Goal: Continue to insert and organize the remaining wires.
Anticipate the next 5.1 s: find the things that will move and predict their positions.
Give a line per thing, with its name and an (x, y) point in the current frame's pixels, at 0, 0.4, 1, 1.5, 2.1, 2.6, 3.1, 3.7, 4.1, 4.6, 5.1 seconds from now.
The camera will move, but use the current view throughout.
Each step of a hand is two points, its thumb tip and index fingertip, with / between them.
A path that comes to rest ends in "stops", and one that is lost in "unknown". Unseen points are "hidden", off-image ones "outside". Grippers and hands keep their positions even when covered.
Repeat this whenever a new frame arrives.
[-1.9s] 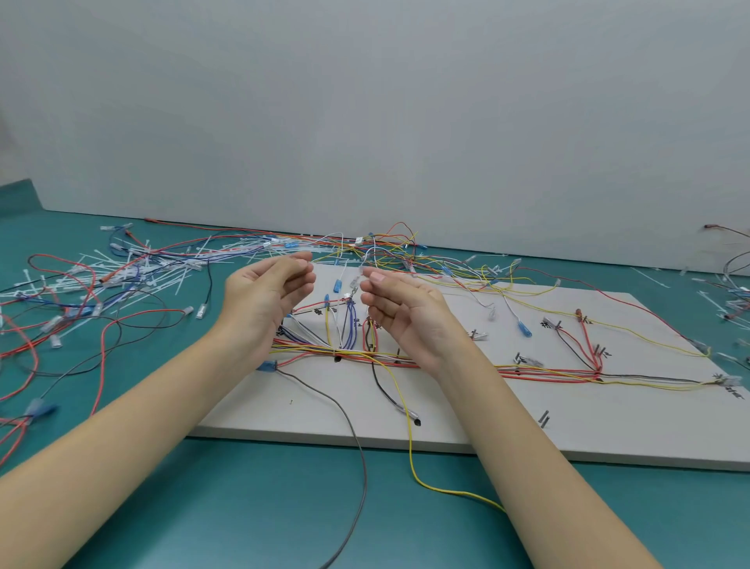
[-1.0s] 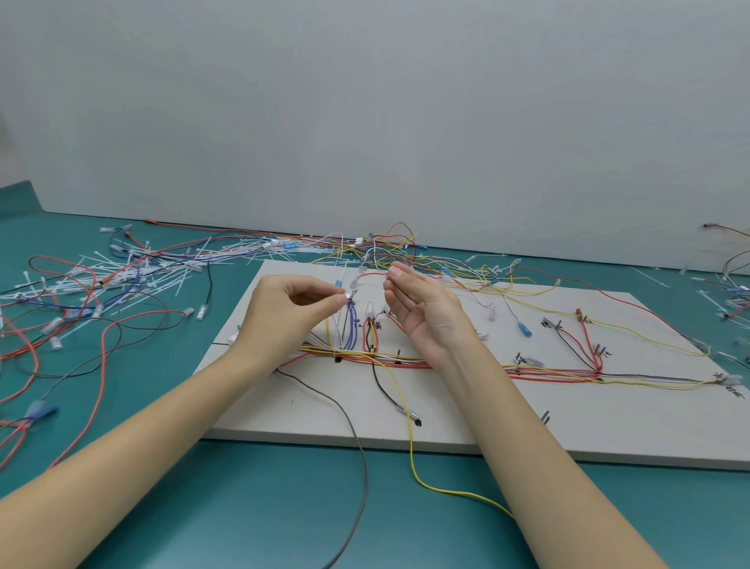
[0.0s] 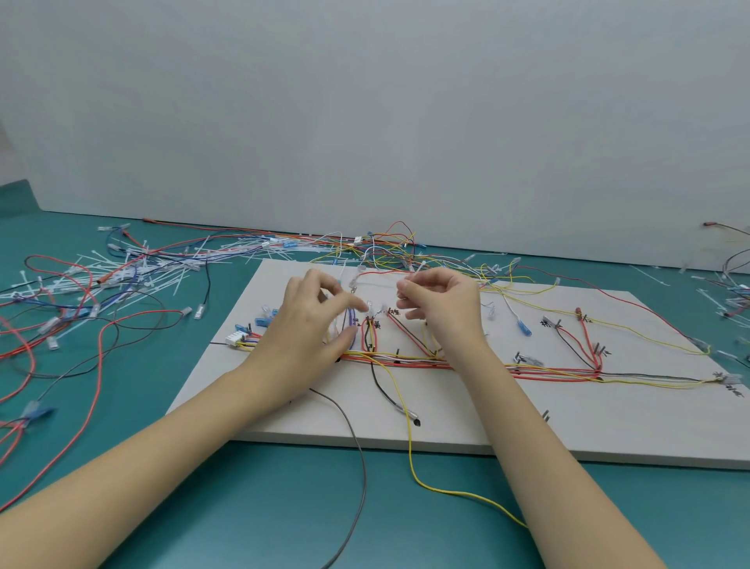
white cable tie: (380, 285) (388, 309) (384, 338) (381, 342) (379, 344) (380, 342) (373, 336) (379, 333) stops
left hand: (353, 324)/(364, 307) (353, 331)/(364, 335) (367, 340)/(365, 336) (359, 329)/(349, 331) (362, 343)/(357, 342) (358, 336)/(350, 336) (351, 327)/(348, 339) (377, 326)/(374, 336) (377, 327)/(376, 334) (376, 326)/(378, 328) (373, 325)/(368, 313)
right hand: (400, 285)/(406, 283) (411, 302)/(414, 301) (406, 328)/(420, 326) (399, 332)/(413, 328) (397, 332)/(411, 330) (392, 323)/(405, 326) (390, 311)/(389, 319) (384, 312)/(382, 325) (390, 309)/(383, 321) (389, 313)/(386, 317) (391, 314)/(387, 327)

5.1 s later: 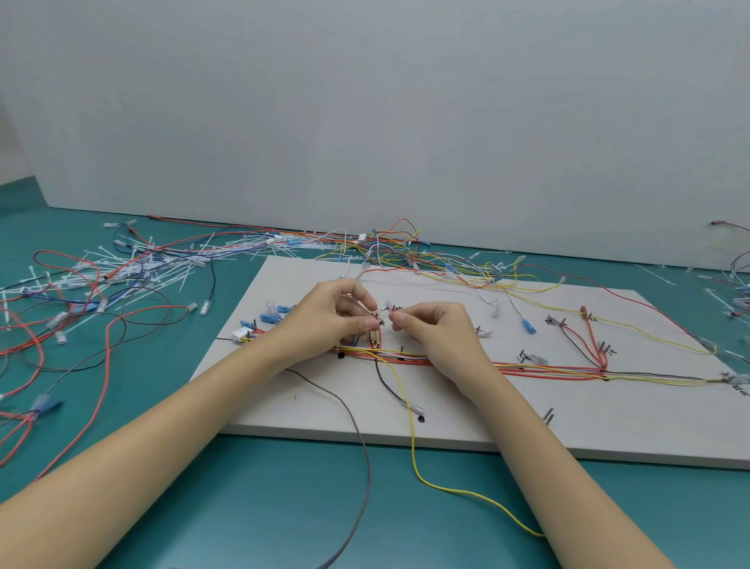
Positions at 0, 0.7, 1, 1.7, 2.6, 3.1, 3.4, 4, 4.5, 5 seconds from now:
left hand: (377, 322)/(373, 310) (381, 324)/(369, 309) (378, 327)/(363, 309) (378, 325)/(363, 311) (382, 320)/(363, 310) (392, 325)/(399, 322) (384, 326)/(388, 330) (379, 333)/(385, 335) (383, 328)/(381, 334) (377, 332)/(375, 341)

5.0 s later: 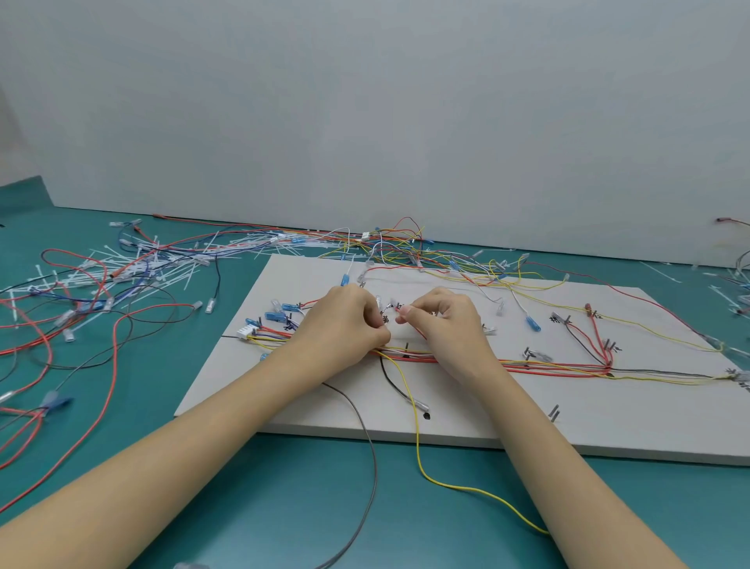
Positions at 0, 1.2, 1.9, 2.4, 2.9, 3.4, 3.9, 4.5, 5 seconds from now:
white cable tie: hidden hidden hidden hidden hidden hidden (195, 248) (311, 235) (390, 281)
long yellow wire: (424, 474) (424, 474) (345, 459) (312, 473) stops
left hand: (382, 329)/(380, 338) (382, 330)/(368, 327) (346, 279)/(359, 280) (270, 270)/(284, 264) (216, 291)/(205, 283) (203, 283)/(216, 282) (206, 271)/(216, 266) (317, 236)/(316, 235) (389, 279)/(382, 276)
right hand: (401, 304)/(394, 316) (406, 294)/(400, 307) (336, 361)/(331, 350) (333, 380)/(372, 385) (350, 343)/(378, 379) (348, 336)/(369, 383) (351, 333)/(369, 377) (395, 293)/(388, 304) (395, 287)/(385, 298)

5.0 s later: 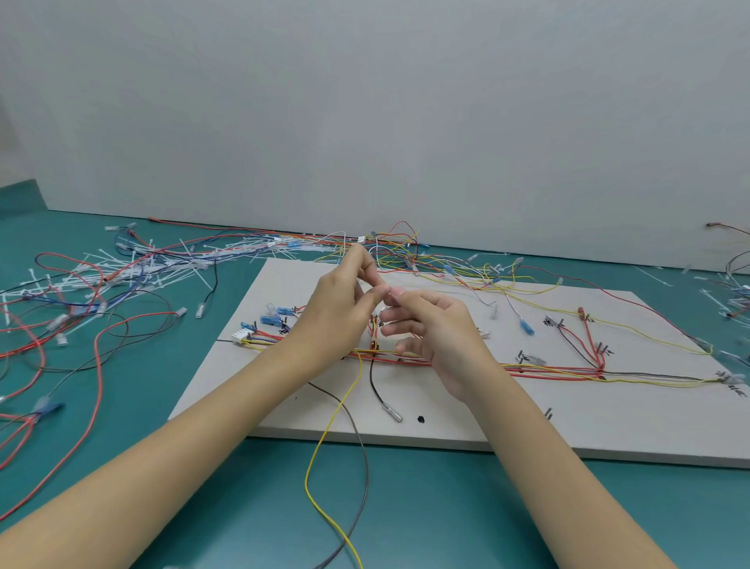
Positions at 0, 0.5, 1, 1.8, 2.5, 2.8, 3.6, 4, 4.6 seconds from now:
white cable tie: (384, 285) (395, 295) (411, 284) (414, 291) (405, 296) (411, 299) (399, 336) (399, 339) (400, 344)
left hand: (384, 283)/(376, 281) (393, 288)/(383, 286) (396, 299)/(396, 290) (403, 312)/(402, 317) (397, 350)/(392, 347) (396, 345)/(389, 344) (392, 353)/(398, 351) (406, 391)/(405, 361) (404, 381)/(403, 375)
right hand: (389, 291)/(380, 302) (398, 293)/(393, 298) (430, 277)/(426, 281) (430, 282)/(430, 281) (420, 302)/(420, 298) (422, 296)/(422, 293) (395, 328)/(398, 326) (400, 331)/(399, 327) (401, 324)/(404, 322)

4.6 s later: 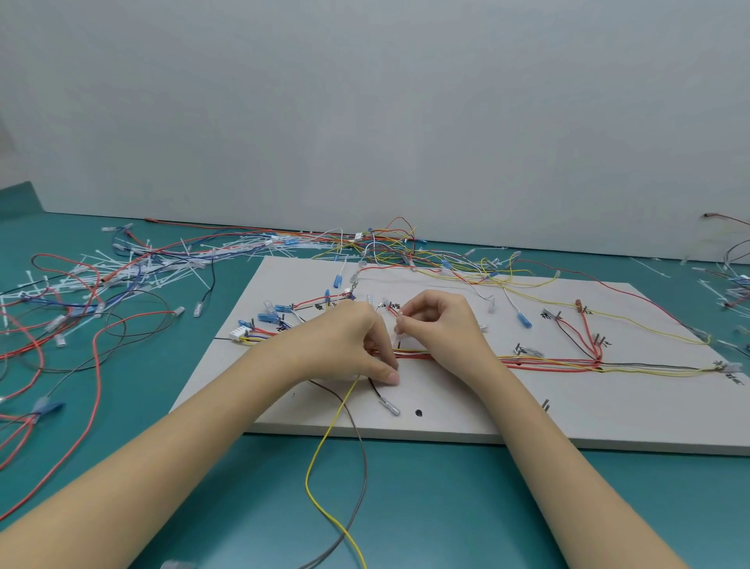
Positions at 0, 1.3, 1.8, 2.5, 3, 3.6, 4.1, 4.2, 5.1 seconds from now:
left hand: (402, 376)/(401, 369) (397, 333)/(381, 321) (399, 329)/(376, 317) (396, 327)/(375, 317) (393, 335)/(375, 315) (403, 327)/(397, 328) (399, 331)/(397, 335) stops
right hand: (399, 319)/(401, 317) (397, 316)/(398, 318) (402, 324)/(399, 324) (395, 318)/(399, 330) (394, 320)/(398, 333) (397, 314)/(399, 328) (395, 311)/(397, 323) stops

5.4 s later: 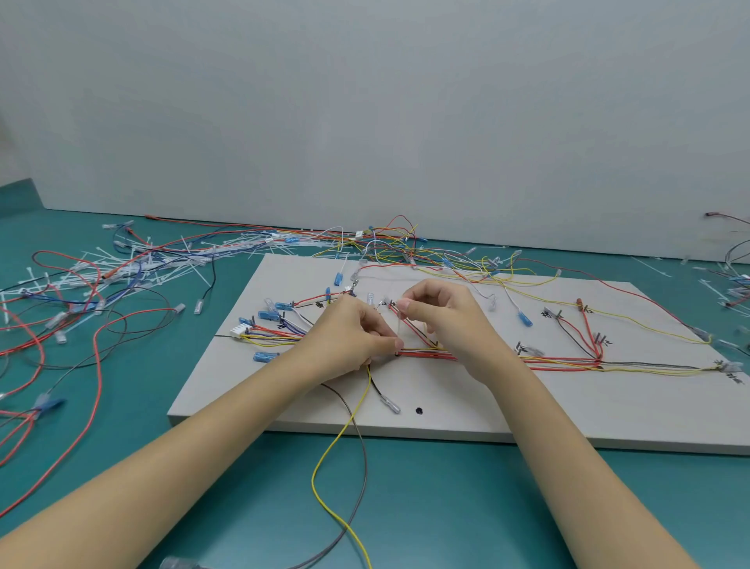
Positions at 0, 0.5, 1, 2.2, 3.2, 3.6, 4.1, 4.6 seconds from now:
white cable tie: hidden hidden hidden hidden hidden (220, 290) (283, 235) (394, 266)
left hand: (403, 341)/(397, 344) (405, 340)/(400, 342) (403, 339)/(391, 348) (237, 265)/(217, 298) (211, 278)/(200, 295) (212, 280)/(213, 281) (274, 249)/(272, 242) (382, 279)/(383, 268)
right hand: (397, 301)/(401, 306) (400, 298)/(401, 306) (393, 332)/(397, 336) (421, 295)/(411, 301) (419, 296)/(408, 304) (419, 296)/(408, 304) (425, 288)/(415, 294) (411, 269)/(401, 274)

